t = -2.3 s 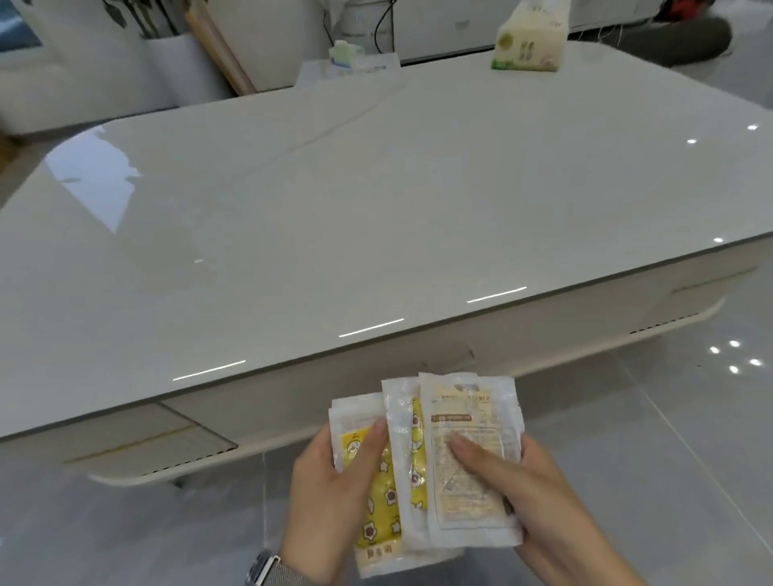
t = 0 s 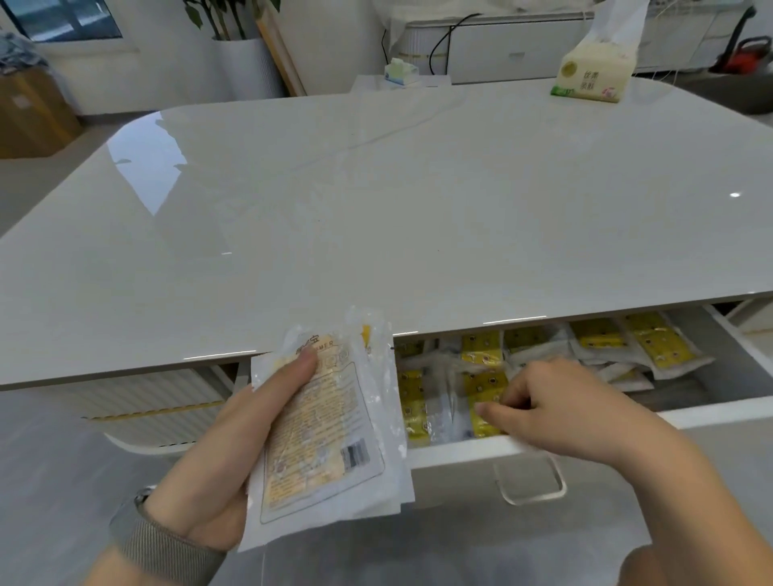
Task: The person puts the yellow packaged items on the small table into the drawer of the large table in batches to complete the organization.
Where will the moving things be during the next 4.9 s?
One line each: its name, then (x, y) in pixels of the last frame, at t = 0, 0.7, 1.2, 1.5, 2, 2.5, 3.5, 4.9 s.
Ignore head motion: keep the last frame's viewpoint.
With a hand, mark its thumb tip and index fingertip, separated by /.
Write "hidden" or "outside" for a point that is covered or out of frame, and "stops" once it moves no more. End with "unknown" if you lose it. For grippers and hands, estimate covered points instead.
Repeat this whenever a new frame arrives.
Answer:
stack of yellow-and-white packets: (329, 429) (394, 450) (402, 460) (398, 456) (670, 390) (706, 451) (670, 447) (670, 447)
white coffee table drawer: (519, 417) (512, 461) stops
yellow packet with white edges: (662, 342) (662, 342) (662, 342) (662, 342) (662, 342) (662, 342) (759, 341) (703, 344)
left hand: (342, 355)/(293, 349) (403, 380)/(387, 350) (405, 386)/(390, 360) (388, 378)/(363, 383) (404, 426)/(411, 413) (399, 417)/(408, 401) (409, 430)/(436, 408) (419, 434)/(437, 418)
right hand: (471, 400)/(539, 426) (403, 349)/(382, 356) (403, 375)/(392, 364) (391, 411)/(402, 364) (672, 392)/(663, 388) (701, 454)/(708, 464) (721, 367)/(755, 330) (624, 386)/(625, 324)

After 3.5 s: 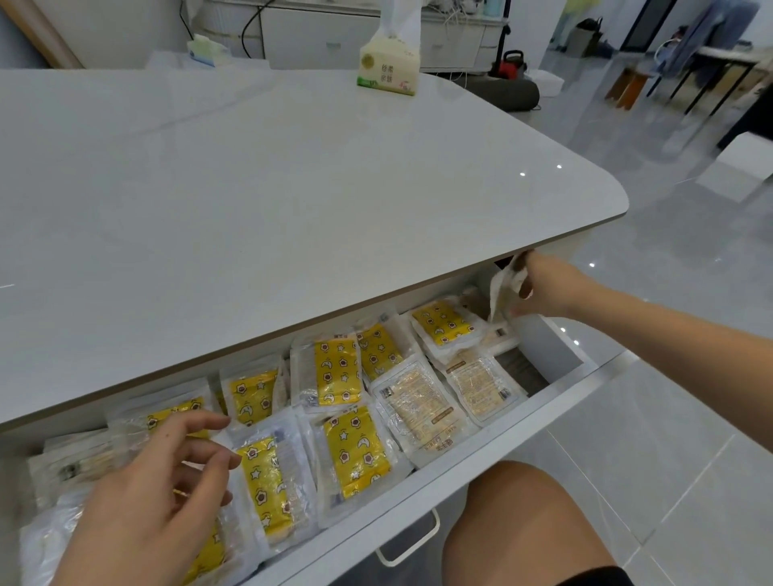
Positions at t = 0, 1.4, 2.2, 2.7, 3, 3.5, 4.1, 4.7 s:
white coffee table drawer: (338, 459) (338, 459) (321, 430) (281, 378) (276, 381) hidden hidden hidden
yellow packet with white edges: (507, 290) (483, 298) (448, 299) hidden hidden hidden hidden hidden
left hand: (228, 459)/(245, 428) (237, 460)/(252, 437) (65, 456)/(28, 523) (74, 502)/(91, 461) (108, 503)/(116, 459) unknown
right hand: (505, 312)/(520, 279) (443, 346)/(438, 292) (338, 472)/(323, 506) (294, 348)/(280, 388) (299, 355)/(277, 376) unknown

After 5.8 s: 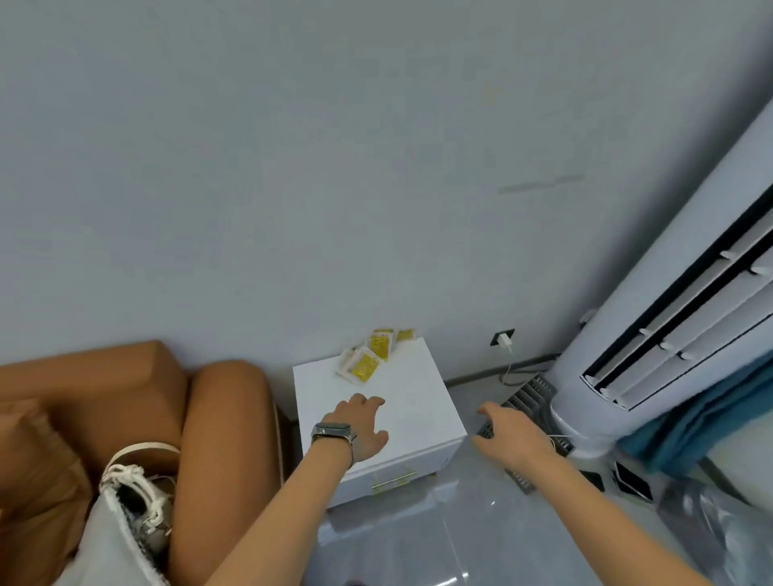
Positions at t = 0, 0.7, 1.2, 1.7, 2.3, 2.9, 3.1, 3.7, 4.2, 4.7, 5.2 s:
small stack of yellow-and-white packets: (362, 366) (362, 366) (366, 363) (370, 372) (322, 398) (325, 411) (337, 400) (320, 413) (319, 403) (324, 402) (326, 403)
yellow-and-white packets with printed back: (347, 360) (347, 360) (347, 360) (347, 360) (347, 360) (347, 360) (347, 360) (348, 364) (342, 375) (336, 384) (341, 383)
left hand: (387, 429)/(382, 396) (360, 383)/(358, 378) (366, 364)/(352, 353) (372, 372)/(359, 363) (322, 387)/(318, 387) (324, 394)/(329, 396) (324, 374)/(339, 391) (321, 396)/(319, 396) (320, 388)/(319, 386) (326, 387)/(324, 383) (330, 388)/(327, 386)
right hand: (470, 436)/(477, 407) (406, 382)/(410, 372) (401, 400)/(403, 390) (401, 404)/(401, 394) (347, 366)/(344, 352) (353, 383)/(355, 380) (350, 367)/(349, 371) (335, 366)/(356, 353) (335, 387)/(347, 353) (340, 390)/(343, 368) (337, 385)/(344, 384)

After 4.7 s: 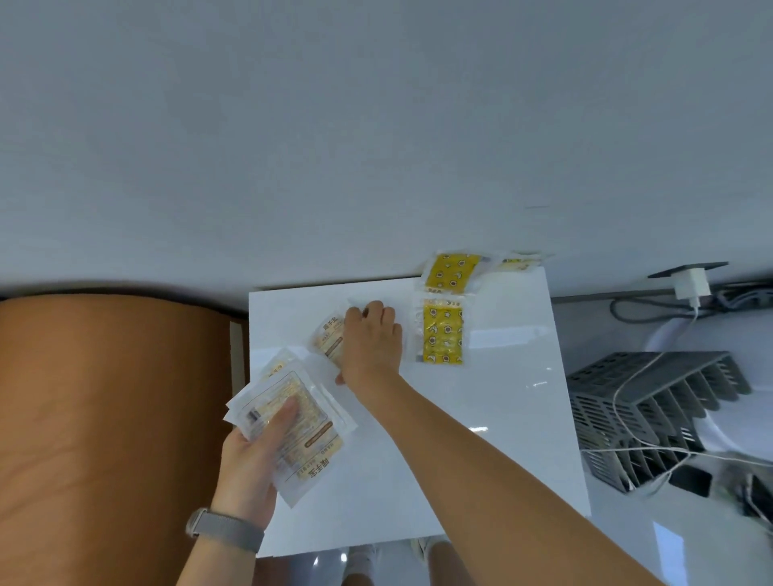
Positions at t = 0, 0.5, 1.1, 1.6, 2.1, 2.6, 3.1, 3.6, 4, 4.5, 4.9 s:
small stack of yellow-and-white packets: (294, 425) (304, 428) (316, 412) (333, 435) hidden hidden hidden hidden hidden hidden hidden
yellow-and-white packets with printed back: (338, 338) (346, 347) (432, 328) (452, 381) outside hidden hidden hidden hidden hidden hidden
left hand: (298, 406)/(297, 390) (307, 409)/(304, 392) (316, 390)/(315, 374) (330, 404)/(333, 384) unknown
right hand: (344, 364)/(355, 315) (334, 368)/(353, 357) (412, 343)/(447, 331) (440, 382)/(450, 374) unknown

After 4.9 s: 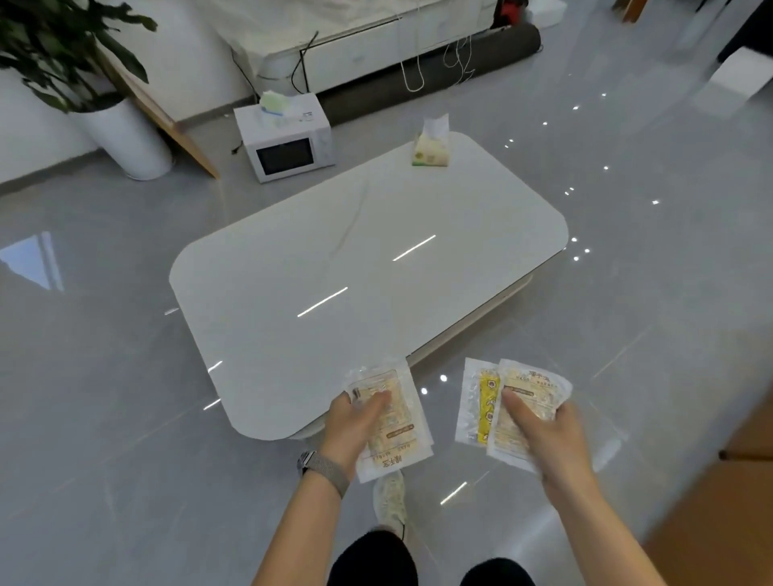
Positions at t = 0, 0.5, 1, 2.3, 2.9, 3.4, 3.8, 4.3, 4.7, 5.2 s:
white coffee table drawer: (441, 341) (441, 341) (441, 341) (456, 351) (470, 386) stops
small stack of yellow-and-white packets: (389, 419) (434, 389) (433, 391) (424, 387) (427, 387) (434, 396) (440, 391) (438, 386) (443, 384) (446, 385)
yellow-and-white packets with printed back: (512, 410) (511, 370) (470, 361) (458, 391) (492, 404) (452, 381) hidden hidden hidden hidden
left hand: (387, 395)/(385, 392) (436, 375)/(434, 373) (441, 383)/(442, 381) (428, 373)/(431, 371) (432, 373)/(424, 359) (433, 365)/(443, 370) (445, 373)/(446, 370) (444, 372)/(430, 364) (452, 373)/(446, 365) (440, 368)/(452, 366)
right hand: (504, 393)/(512, 384) (503, 360)/(506, 358) (466, 354)/(465, 352) (452, 392)/(448, 382) (483, 410)/(478, 399) (448, 374)/(443, 364) (434, 384)/(437, 356) (458, 373)/(443, 365) (458, 371)/(448, 369) (446, 386)/(438, 374)

